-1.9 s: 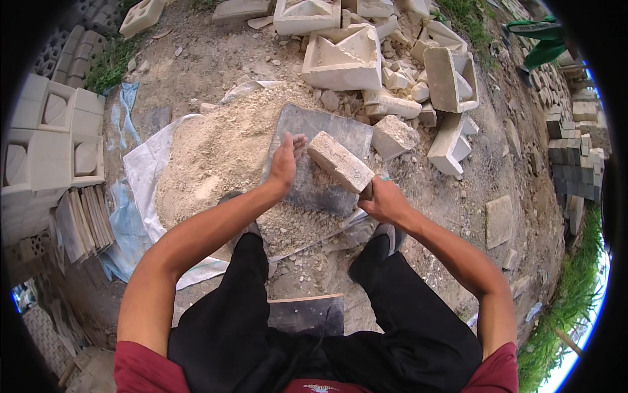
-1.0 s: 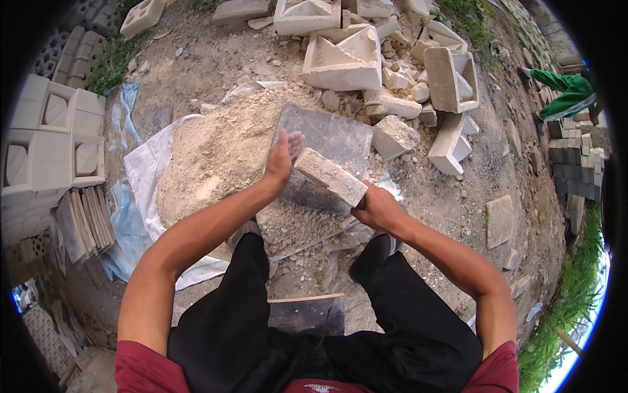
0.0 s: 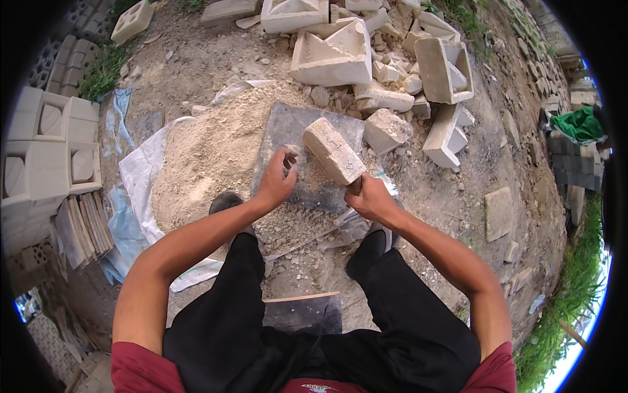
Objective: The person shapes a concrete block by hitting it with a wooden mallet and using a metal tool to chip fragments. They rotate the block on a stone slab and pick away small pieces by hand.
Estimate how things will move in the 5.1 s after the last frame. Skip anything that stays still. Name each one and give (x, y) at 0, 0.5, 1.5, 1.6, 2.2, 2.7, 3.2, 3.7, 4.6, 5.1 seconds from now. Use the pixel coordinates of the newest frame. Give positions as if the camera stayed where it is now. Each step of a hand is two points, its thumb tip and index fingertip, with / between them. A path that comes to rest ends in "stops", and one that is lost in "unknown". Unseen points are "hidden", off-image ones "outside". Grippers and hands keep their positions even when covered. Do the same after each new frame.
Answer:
wooden mallet: (335, 152) (334, 153) (322, 167) (323, 162) (322, 164) (316, 179) (320, 188) (324, 167) (329, 159) (335, 159)
left hand: (301, 168)/(296, 157) (304, 170)/(295, 163) (275, 140)/(293, 141) (274, 140)/(292, 139) (272, 138)/(288, 137) (263, 145)/(284, 144) (260, 138)/(281, 141) (272, 142)/(284, 142) (293, 153)/(288, 130) (319, 150)/(323, 119)
right hand: (350, 195)/(358, 183) (347, 200)/(353, 188) (347, 204)/(354, 186) (345, 203)/(353, 185) (347, 204)/(355, 189) (343, 215)/(352, 198) (347, 216)/(356, 199) (348, 205)/(356, 188) (361, 184)/(367, 169) (399, 106)/(404, 105)

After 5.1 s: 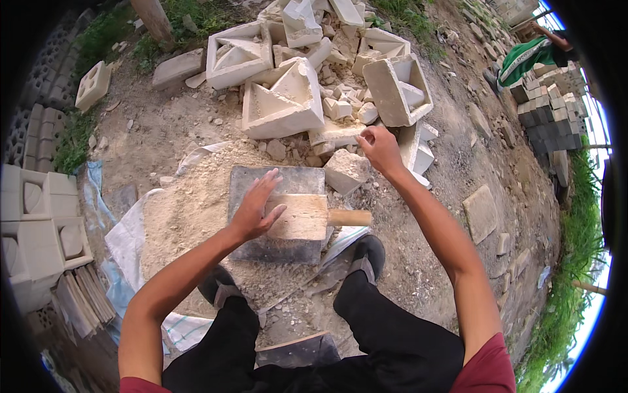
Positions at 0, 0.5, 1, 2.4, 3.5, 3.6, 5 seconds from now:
wooden mallet: (299, 216) (297, 218) (297, 218) (309, 201) (299, 208) stops
left hand: (283, 209)/(280, 178) (301, 156)/(303, 142) (302, 160)/(301, 146) (271, 209)/(274, 214) (245, 210)/(272, 211) (245, 210)/(271, 211) (256, 224)/(258, 226)
right hand: (355, 143)/(361, 139) (351, 120)/(356, 118) (341, 129)/(346, 136) (330, 239)/(332, 221) (321, 244)/(326, 227) stops

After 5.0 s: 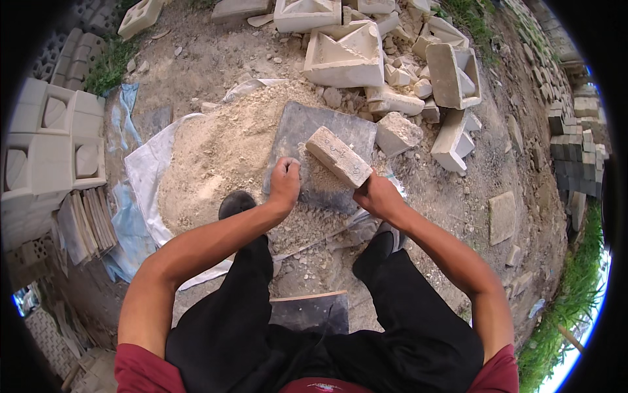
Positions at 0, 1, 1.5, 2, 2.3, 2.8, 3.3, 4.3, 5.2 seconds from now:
wooden mallet: (339, 158) (345, 143) (352, 137) (333, 131) (331, 153) (327, 135) (322, 145) (327, 156) (340, 149)
left hand: (297, 163)/(299, 165) (275, 162)/(281, 160) (292, 165)/(292, 160) (289, 161)/(289, 155) (275, 138)/(276, 131) (296, 114)/(285, 96) (258, 52)/(240, 42) (225, 14)/(213, 12) (238, 36)/(225, 24)
right hand: (358, 194)/(369, 178) (359, 183)/(372, 168) (366, 173)/(378, 163) (354, 171)/(365, 158) (357, 186)/(366, 171) (340, 179)/(352, 165) (309, 197)/(317, 196) (315, 204)/(327, 206) (323, 198)/(330, 204)

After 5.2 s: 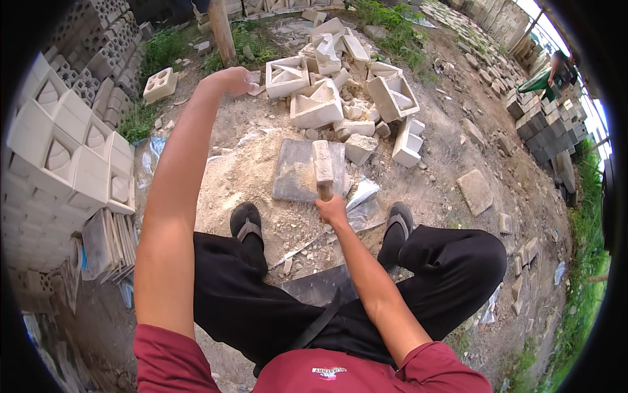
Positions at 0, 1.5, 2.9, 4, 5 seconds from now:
wooden mallet: (323, 164) (293, 118) (311, 163) (321, 153) (322, 162)
left hand: (257, 88)/(247, 84) (259, 93)/(251, 92) (274, 167)/(272, 157) (288, 168)/(286, 155) (328, 133)/(332, 124)
right hand: (316, 199)/(323, 206) (293, 148)/(297, 153) (306, 198)/(313, 205) (318, 188)/(329, 193) (360, 106)/(362, 107)

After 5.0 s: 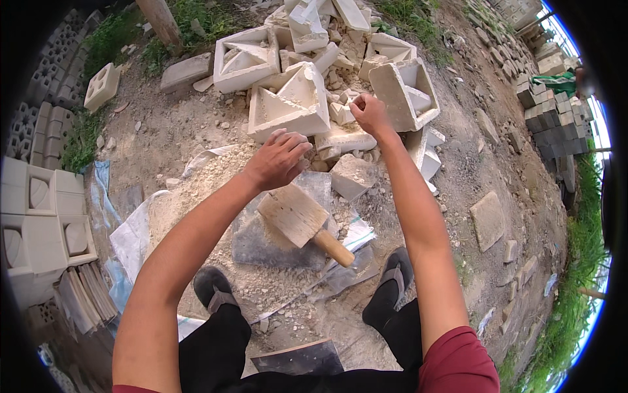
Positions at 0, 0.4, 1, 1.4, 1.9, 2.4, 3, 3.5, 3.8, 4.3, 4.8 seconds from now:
wooden mallet: (294, 215) (294, 215) (294, 215) (294, 215) (294, 215) (285, 211) (324, 191) (328, 194) (311, 208) (307, 205) (310, 211)
small concrete fragment: hidden hidden hidden (368, 155) (348, 130) (261, 217) (270, 215) hidden hidden hidden hidden
left hand: (302, 164)/(308, 148) (288, 162)/(292, 157) (298, 162)/(303, 158) (292, 166)/(298, 162) (313, 134)/(313, 141) (253, 207)/(260, 204) (283, 210)/(278, 207) (291, 226)/(287, 216) (292, 232)/(288, 216) (293, 242)/(286, 216) (299, 245)/(295, 217)
right hand: (352, 106)/(355, 106) (333, 157)/(349, 152) (380, 155)/(384, 150) (365, 157)/(373, 147) (359, 138)/(355, 121) (286, 216)/(303, 193) (326, 247)/(327, 243) (313, 243)/(322, 235) (309, 258)/(325, 240) (301, 255)/(320, 236) (310, 257)/(325, 240)

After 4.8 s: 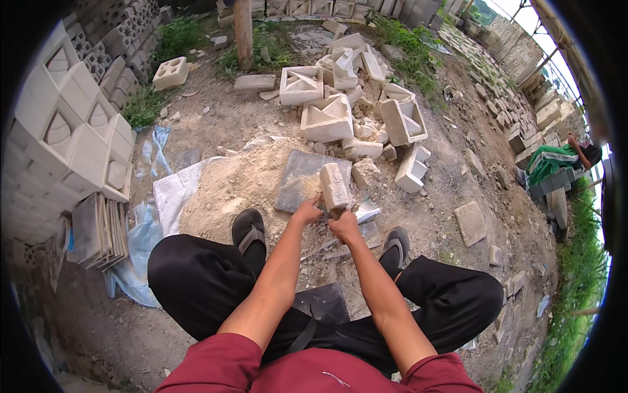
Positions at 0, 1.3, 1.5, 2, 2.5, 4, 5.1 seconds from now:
wooden mallet: (335, 187) (333, 179) (328, 188) (328, 184) (335, 175) (322, 183) (322, 182)
left hand: (323, 213)/(321, 194) (317, 214)/(314, 195) (327, 215)/(321, 196) (322, 215)/(314, 196) (317, 212)/(309, 191) (310, 206)/(304, 197) (298, 210)/(276, 199)
right hand: (330, 219)/(342, 211) (327, 213)/(337, 207) (326, 217)/(336, 211) (325, 216)/(336, 211) (327, 208)/(337, 208) (320, 218)/(329, 213) (320, 214)/(331, 210)

